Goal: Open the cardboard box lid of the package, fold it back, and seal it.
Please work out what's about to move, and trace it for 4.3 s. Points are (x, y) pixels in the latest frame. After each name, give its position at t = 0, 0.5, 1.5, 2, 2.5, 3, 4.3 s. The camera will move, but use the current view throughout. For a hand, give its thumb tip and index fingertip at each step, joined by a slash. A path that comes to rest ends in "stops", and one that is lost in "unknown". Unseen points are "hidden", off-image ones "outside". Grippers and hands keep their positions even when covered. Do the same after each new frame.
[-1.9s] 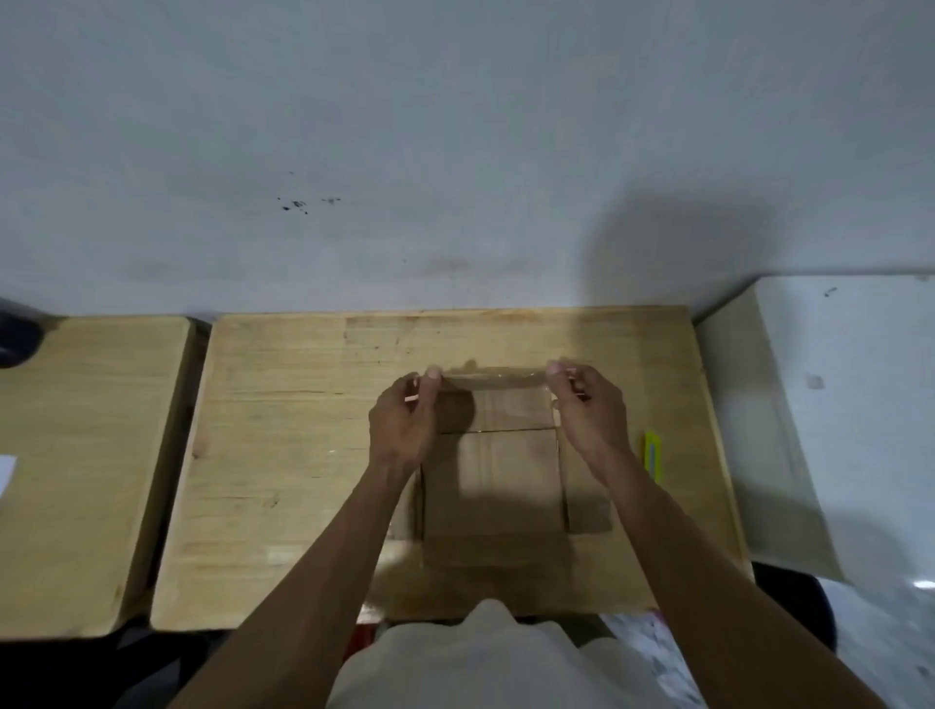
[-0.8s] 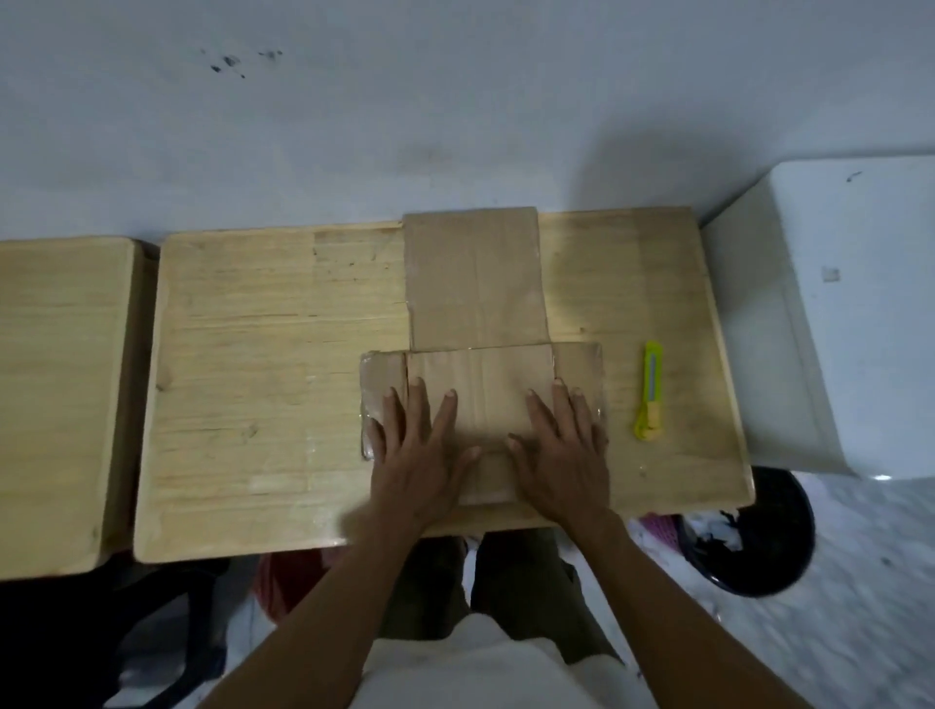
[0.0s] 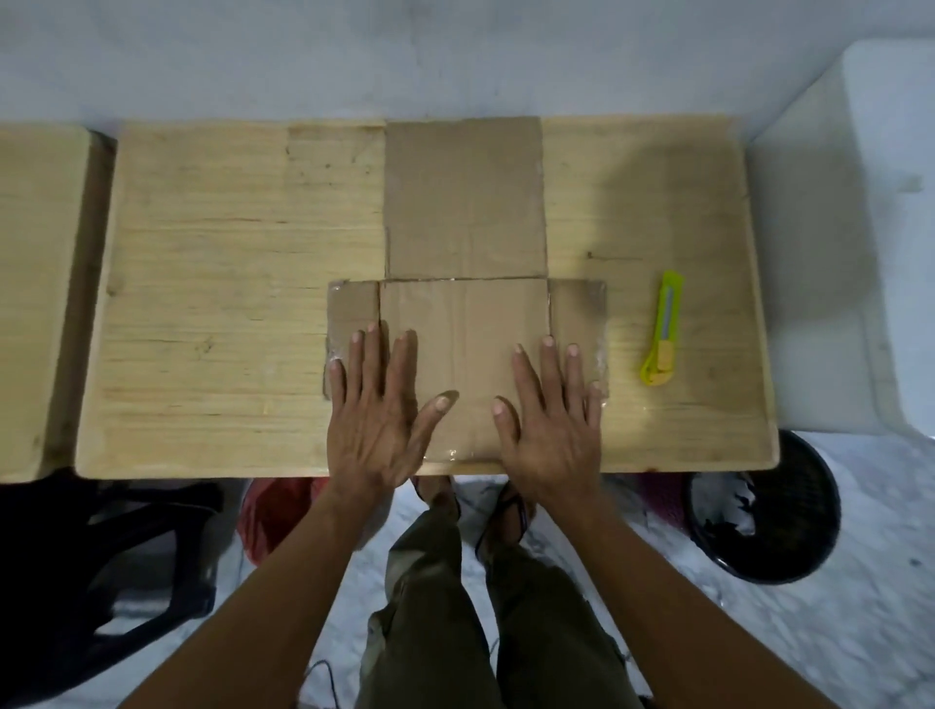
flat brown taped cardboard box: (465, 319) (468, 322) (467, 314) (464, 311) (462, 301) (462, 300) (471, 355)
left hand: (443, 396)/(401, 333) (364, 340)/(307, 327) (444, 350)/(426, 303) (435, 346)/(426, 302) (402, 299)/(388, 236) (409, 281)/(366, 229) (418, 285)/(412, 263)
right hand: (505, 402)/(526, 352) (592, 351)/(625, 325) (491, 354)/(510, 303) (492, 353)/(509, 307) (506, 269)/(540, 232) (503, 246)/(555, 214) (514, 282)/(528, 260)

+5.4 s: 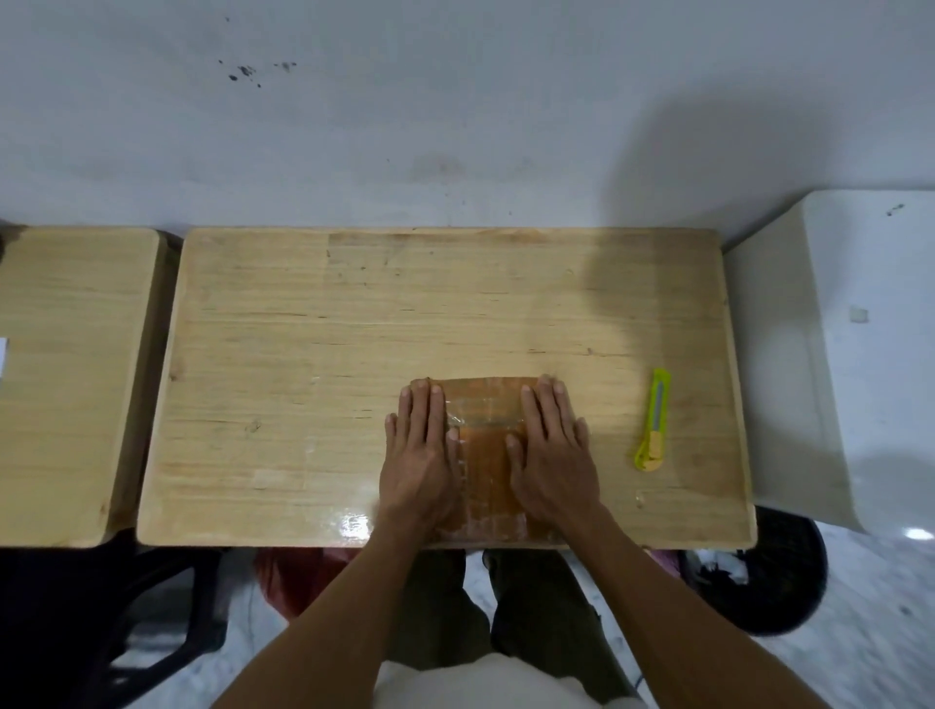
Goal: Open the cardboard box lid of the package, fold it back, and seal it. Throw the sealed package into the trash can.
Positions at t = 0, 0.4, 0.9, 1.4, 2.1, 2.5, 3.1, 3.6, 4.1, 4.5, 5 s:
flat brown taped cardboard box: (488, 460) (485, 465) (486, 472) (485, 454) (493, 449) (540, 437) (683, 622) (733, 649) (703, 618) (705, 593) (722, 540)
left hand: (451, 428)/(431, 386) (460, 434)/(437, 391) (461, 436)/(435, 390) (462, 434)/(435, 390) (484, 437)/(452, 393) (555, 447)/(537, 386) outside/(831, 681) outside outside/(887, 646) (870, 634)/(848, 584) (839, 583)/(828, 542)
right hand: (515, 432)/(534, 387) (510, 437)/(534, 391) (506, 441)/(535, 393) (507, 438)/(544, 397) (551, 442)/(580, 399) (633, 484)/(710, 449) outside outside outside (921, 693)/outside (870, 621)/(878, 624)

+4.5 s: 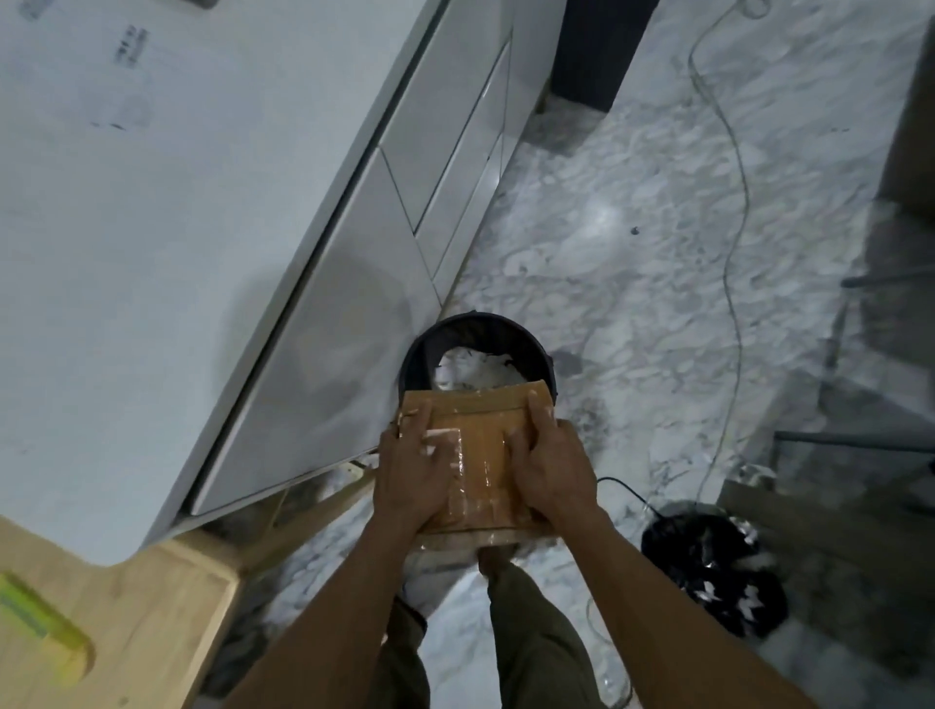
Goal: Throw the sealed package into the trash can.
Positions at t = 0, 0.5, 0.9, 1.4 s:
flat brown taped cardboard box: (479, 463) (471, 392) stops
left hand: (451, 436)/(425, 406) (456, 385)/(431, 360) (454, 384)/(429, 362) (418, 408)/(392, 389)
right hand: (514, 424)/(536, 388) (503, 374)/(525, 354) (497, 374)/(518, 358) (495, 380)/(518, 352)

